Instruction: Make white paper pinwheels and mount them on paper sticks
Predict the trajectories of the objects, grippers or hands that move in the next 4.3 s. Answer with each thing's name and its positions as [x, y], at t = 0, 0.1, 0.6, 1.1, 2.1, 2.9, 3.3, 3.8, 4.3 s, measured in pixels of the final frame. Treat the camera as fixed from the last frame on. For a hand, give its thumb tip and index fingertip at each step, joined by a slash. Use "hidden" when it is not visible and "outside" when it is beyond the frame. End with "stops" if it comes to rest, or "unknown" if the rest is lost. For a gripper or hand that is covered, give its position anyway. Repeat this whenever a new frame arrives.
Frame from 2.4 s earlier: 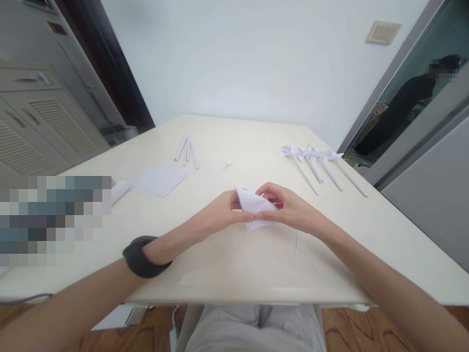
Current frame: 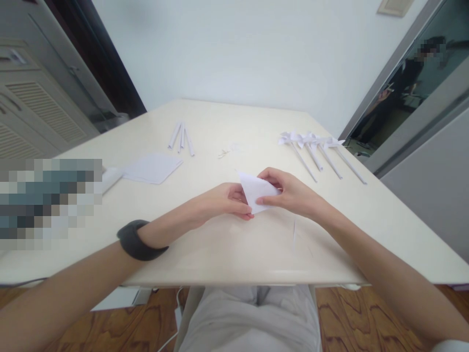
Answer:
left hand: [254, 211]/[261, 203] [254, 210]/[262, 202] [255, 214]/[264, 201] [254, 213]/[261, 197] [249, 208]/[248, 194] [246, 205]/[247, 187] [245, 204]/[244, 189] [245, 201]/[244, 186] [246, 193]/[242, 174]
right hand: [259, 202]/[258, 189] [259, 202]/[258, 189] [259, 203]/[258, 189] [258, 203]/[257, 190] [269, 184]/[271, 187] [270, 184]/[270, 186] [271, 183]/[270, 188] [272, 182]/[271, 184] [274, 181]/[274, 184]

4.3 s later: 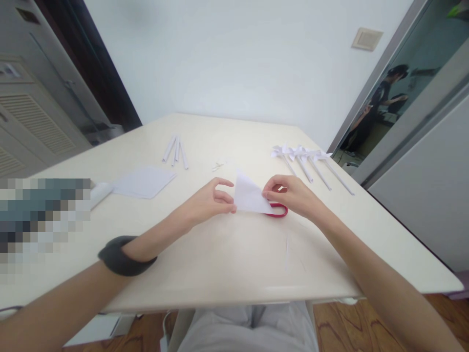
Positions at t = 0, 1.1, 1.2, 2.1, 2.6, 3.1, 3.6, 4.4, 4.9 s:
folded white paper triangle: [249, 198] [249, 186] [249, 185] [247, 183] [245, 183] [246, 183] [244, 178] [242, 174] [241, 173]
left hand: [239, 207]/[235, 188] [236, 190]/[234, 188] [234, 189]/[231, 185] [233, 189]/[230, 185] [231, 188]/[224, 186] [231, 189]/[225, 187] [230, 186]/[222, 185] [228, 184]/[218, 184] [227, 183]/[218, 183]

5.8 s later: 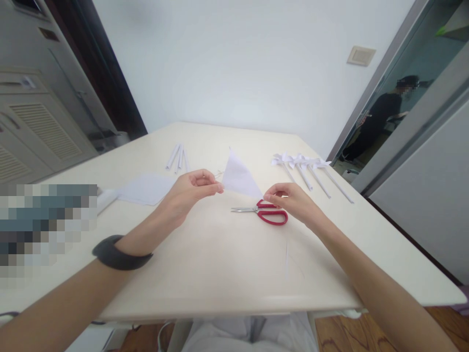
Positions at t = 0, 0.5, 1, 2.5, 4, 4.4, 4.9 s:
folded white paper triangle: [238, 178] [239, 179] [250, 198] [253, 202] [253, 211] stops
left hand: [225, 188]/[216, 188] [226, 189]/[217, 188] [235, 202]/[225, 201] [236, 200]/[234, 208] [238, 209]/[233, 214] stops

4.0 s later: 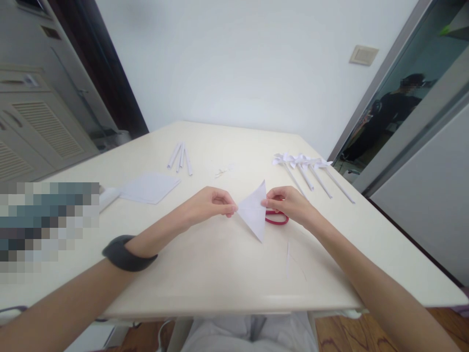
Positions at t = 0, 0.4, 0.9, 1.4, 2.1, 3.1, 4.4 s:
folded white paper triangle: [254, 210] [254, 210] [255, 210] [255, 212] [255, 213] [257, 217] [259, 223]
left hand: [239, 208]/[234, 213] [239, 209]/[234, 213] [239, 209]/[235, 214] [239, 210]/[234, 216] [239, 213]/[235, 218] [241, 216]/[236, 222] [239, 222]/[236, 226]
right hand: [263, 202]/[268, 208] [263, 202]/[269, 207] [265, 198]/[270, 204] [266, 196]/[269, 202] [267, 194]/[271, 201] [268, 192]/[272, 199] [277, 194]/[280, 201]

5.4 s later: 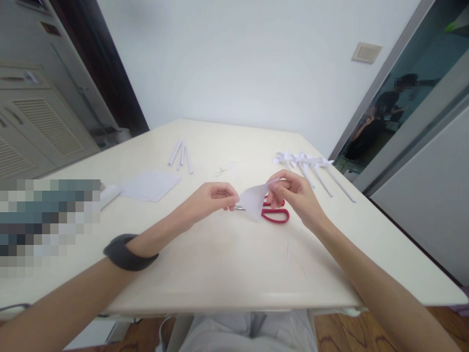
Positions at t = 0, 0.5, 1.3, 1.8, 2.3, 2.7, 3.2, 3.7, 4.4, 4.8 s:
folded white paper triangle: [254, 199] [250, 180] [249, 190] [246, 193] [250, 201] [251, 208] [253, 220] [253, 230] [252, 237] [251, 245]
left hand: [240, 199]/[237, 204] [233, 186]/[233, 183] [237, 197]/[240, 189] [237, 205]/[237, 205] [240, 210]/[237, 211] [240, 218]/[241, 217] [243, 227]/[248, 225] [246, 234]/[256, 231] [246, 235]/[255, 236] [245, 240]/[252, 243]
right hand: [273, 185]/[271, 187] [269, 188]/[269, 196] [262, 203]/[261, 201] [260, 202]/[265, 208] [259, 206]/[266, 211] [257, 207]/[267, 212] [254, 212]/[265, 216] [252, 212]/[260, 219] [251, 209]/[265, 221] [252, 210]/[255, 216]

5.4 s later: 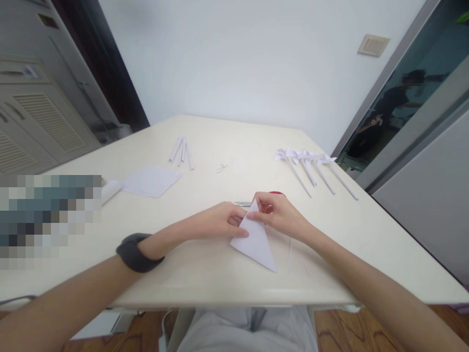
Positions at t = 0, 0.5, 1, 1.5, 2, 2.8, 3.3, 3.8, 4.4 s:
folded white paper triangle: [254, 240] [252, 240] [254, 231] [251, 214] [249, 214] [248, 230] [250, 228] [249, 230] [243, 205]
left hand: [248, 236]/[256, 237] [247, 234]/[254, 237] [248, 227]/[252, 230] [249, 215]/[257, 211] [246, 200]/[246, 202] [253, 223]/[249, 225] [253, 223]/[246, 226] [252, 225]/[244, 228] [244, 207]/[241, 198]
right hand: [247, 215]/[261, 216] [254, 203]/[262, 221] [247, 214]/[258, 217] [253, 211]/[257, 212] [258, 206]/[260, 213] [257, 206]/[259, 209] [259, 211]/[261, 215] [271, 207]/[273, 211] [271, 209]/[266, 205]

